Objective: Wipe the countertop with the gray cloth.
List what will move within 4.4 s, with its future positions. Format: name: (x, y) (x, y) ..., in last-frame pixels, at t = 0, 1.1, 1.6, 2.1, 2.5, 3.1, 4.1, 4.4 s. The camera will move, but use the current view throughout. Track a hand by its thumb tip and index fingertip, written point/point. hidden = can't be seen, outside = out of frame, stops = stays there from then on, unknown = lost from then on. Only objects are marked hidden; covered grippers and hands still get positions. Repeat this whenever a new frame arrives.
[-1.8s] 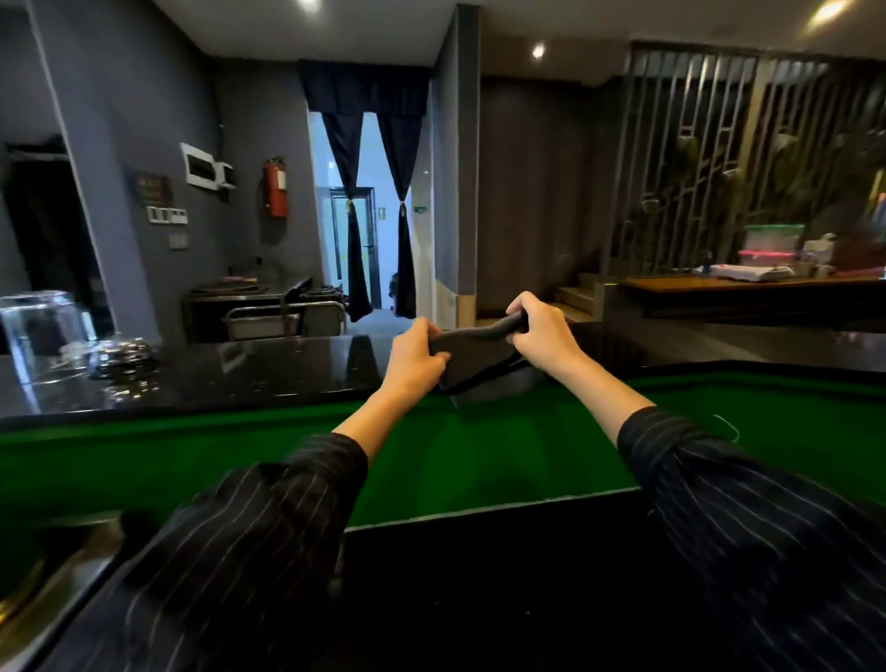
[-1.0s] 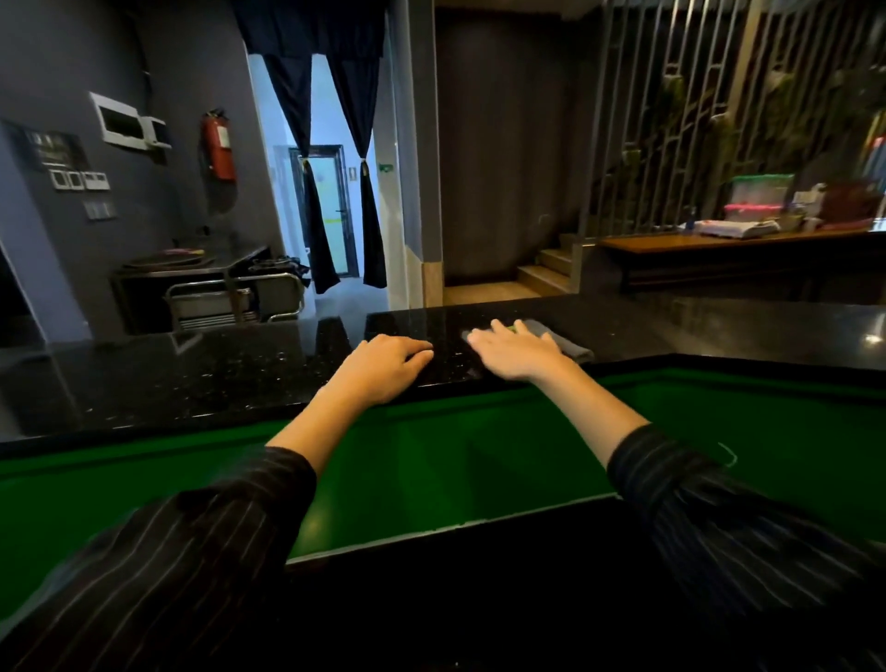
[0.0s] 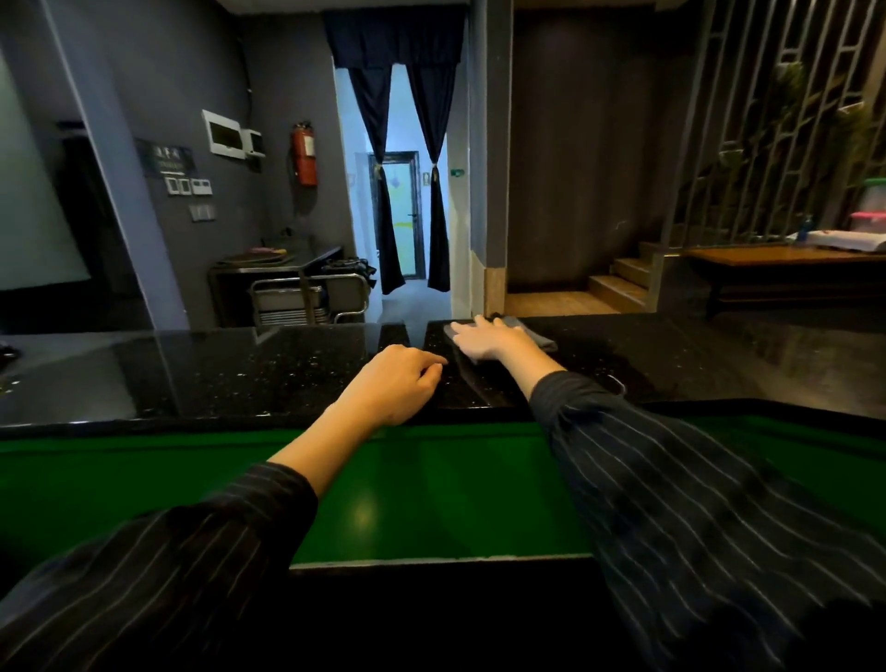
gray cloth: (512, 333) (442, 346) (402, 383) (345, 364) (395, 365) (283, 356) (269, 343) (102, 411)
left hand: (437, 362)/(450, 357) (334, 373)/(353, 365) (296, 376)/(296, 378) (222, 430)/(225, 398) (132, 426)/(146, 371) (117, 434)/(151, 375) (53, 458)/(56, 398) (24, 488)/(43, 396)
right hand: (458, 340)/(455, 325) (422, 343)/(414, 336) (369, 374)/(358, 363) (261, 377)/(282, 352) (324, 363)/(348, 346) (251, 345)/(265, 334) (191, 352)/(219, 336) (51, 399)/(60, 386)

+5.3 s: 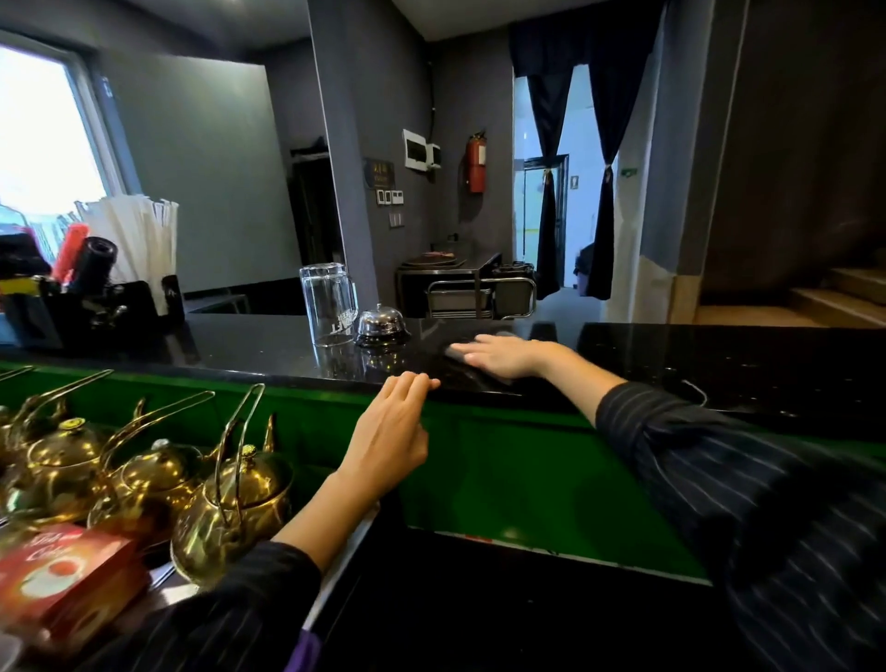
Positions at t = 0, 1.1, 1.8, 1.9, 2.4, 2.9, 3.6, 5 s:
gray cloth: (491, 356) (471, 376) (519, 376) (561, 355) (508, 405) (421, 363) (466, 339) (507, 352)
left hand: (417, 426)/(435, 383) (428, 401)/(435, 375) (395, 437)/(411, 366) (395, 443)/(406, 366) (470, 343)/(455, 326) (505, 364)/(471, 343) (512, 336)/(497, 325) (511, 343)/(524, 319)
right hand: (468, 354)/(457, 344) (439, 370)/(418, 359) (471, 365)/(458, 354) (507, 353)/(502, 343) (475, 348)/(487, 360) (589, 366)/(585, 356) (623, 351)/(626, 372) (789, 345)/(756, 347)

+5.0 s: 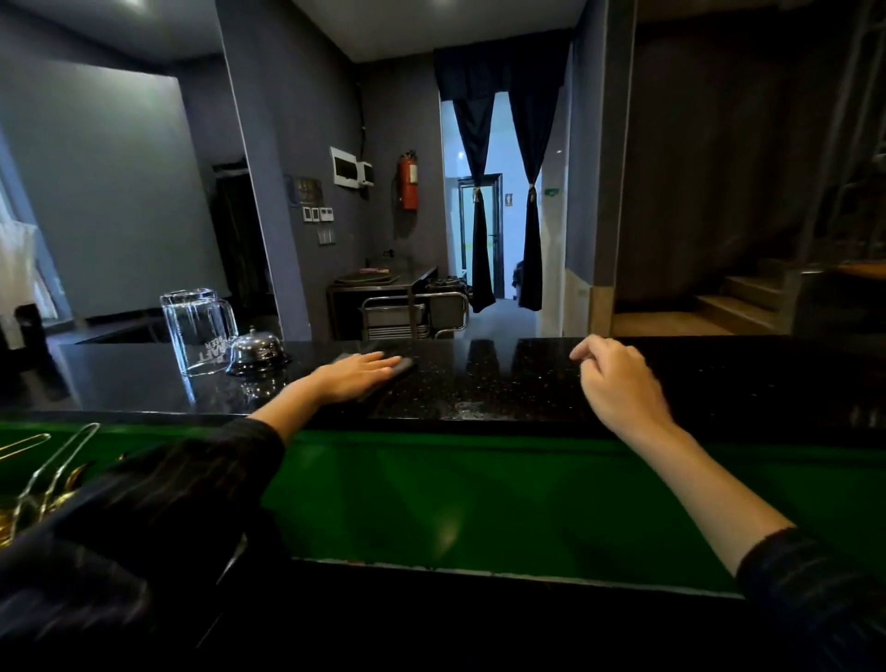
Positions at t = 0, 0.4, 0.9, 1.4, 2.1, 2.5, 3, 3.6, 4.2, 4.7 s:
gray cloth: (374, 374) (494, 390) (456, 386) (541, 381) (711, 378) (655, 364) (650, 383) (823, 350) (796, 375) outside
left hand: (376, 365)/(391, 340) (567, 390)/(562, 372) (518, 377)/(502, 363) (610, 373)/(581, 357) (738, 372)/(738, 357) (737, 358)/(688, 351) (680, 364)/(670, 341) outside outside/(882, 370) (769, 375)/(774, 330)
right hand: (598, 358)/(578, 360) (611, 372)/(603, 379) (725, 397)/(705, 392) (800, 394)/(765, 379) (834, 375)/(800, 373) outside outside outside outside outside

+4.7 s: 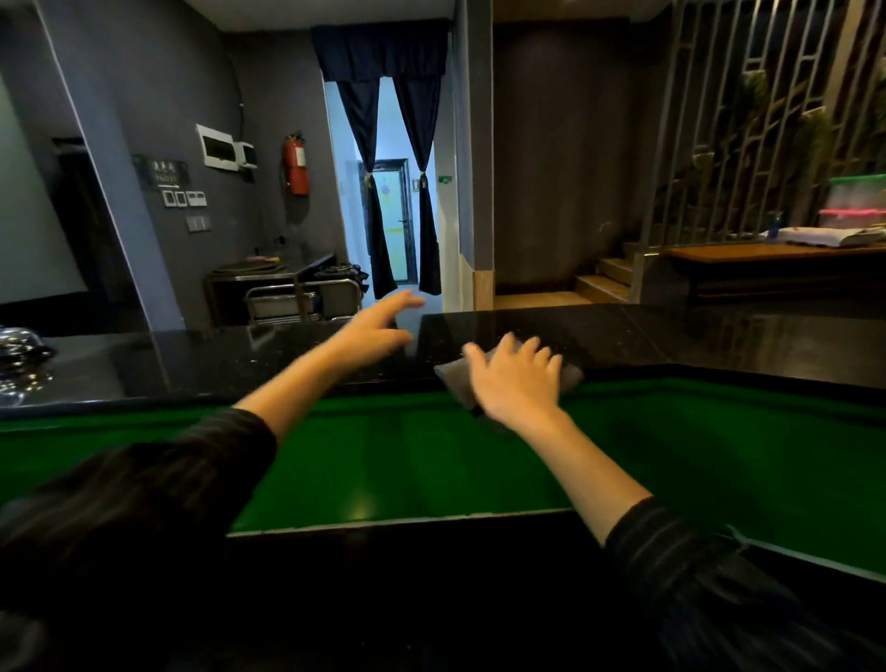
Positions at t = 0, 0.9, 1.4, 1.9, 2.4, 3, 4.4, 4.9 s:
gray cloth: (491, 377) (495, 354) (252, 360) (327, 350) (134, 368) (137, 372) outside (191, 382)
left hand: (410, 341)/(425, 305) (160, 372)/(191, 361) (157, 371)/(182, 349) (95, 396)/(103, 363) (48, 395)/(65, 357) outside outside (46, 431)/(65, 386)
right hand: (476, 345)/(518, 332) (443, 354)/(480, 356) (194, 369)/(236, 358) (258, 354)/(320, 336) (57, 383)/(82, 366) (62, 371)/(128, 356) outside (161, 366)/(181, 370)

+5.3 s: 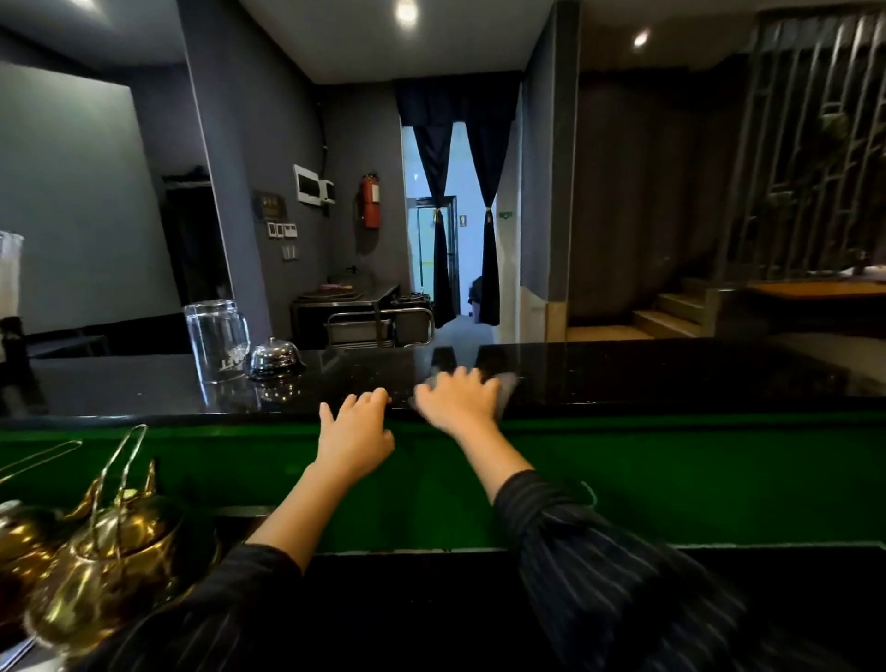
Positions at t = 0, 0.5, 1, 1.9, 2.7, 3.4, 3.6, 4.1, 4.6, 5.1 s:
gray cloth: (473, 391) (663, 393) (785, 373) (671, 349) (640, 377) (502, 362) (490, 371) (520, 367) (562, 387) (517, 348)
left hand: (381, 430)/(384, 402) (585, 389)/(576, 384) (642, 381)/(639, 367) (648, 377)/(648, 364) (562, 383)/(540, 378) (515, 421)/(496, 383) (468, 407)/(470, 382) (443, 412)/(415, 340) (442, 415)/(414, 375) (420, 412)/(411, 378)
right hand: (424, 384)/(447, 381) (633, 378)/(618, 378) (731, 365)/(753, 359) (631, 343)/(637, 341) (637, 371)/(616, 368) (471, 366)/(462, 357) (478, 376)/(464, 368) (468, 362)/(469, 355) (538, 390)/(522, 378) (484, 350)/(491, 344)

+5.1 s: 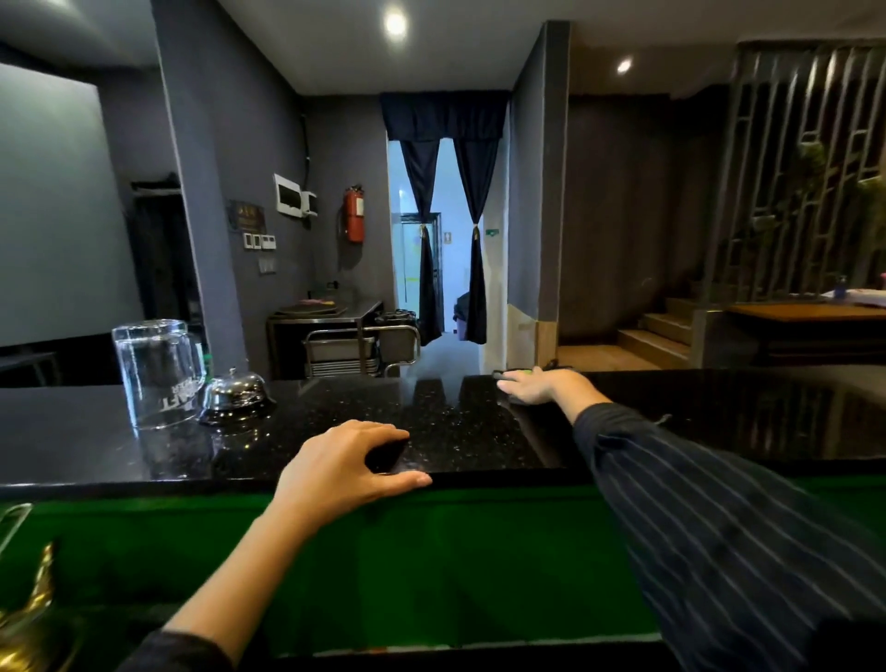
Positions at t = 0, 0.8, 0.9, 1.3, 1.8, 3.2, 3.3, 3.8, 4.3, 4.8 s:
gray cloth: (533, 381) (450, 422) (400, 433) (383, 483) (340, 635) outside outside outside outside outside
left hand: (427, 482)/(411, 427) (318, 544)/(297, 442) (302, 546)/(295, 442) (303, 504)/(325, 507) (328, 605)/(343, 575) (556, 606)/(569, 607) (589, 600)/(595, 596) (509, 563)/(496, 550) outside outside
right hand: (495, 384)/(501, 376) (391, 428)/(404, 407) (341, 438)/(351, 420) (325, 485)/(331, 451) (391, 595)/(412, 495) outside/(553, 647) outside/(545, 614) outside outside (554, 646)/(632, 666)

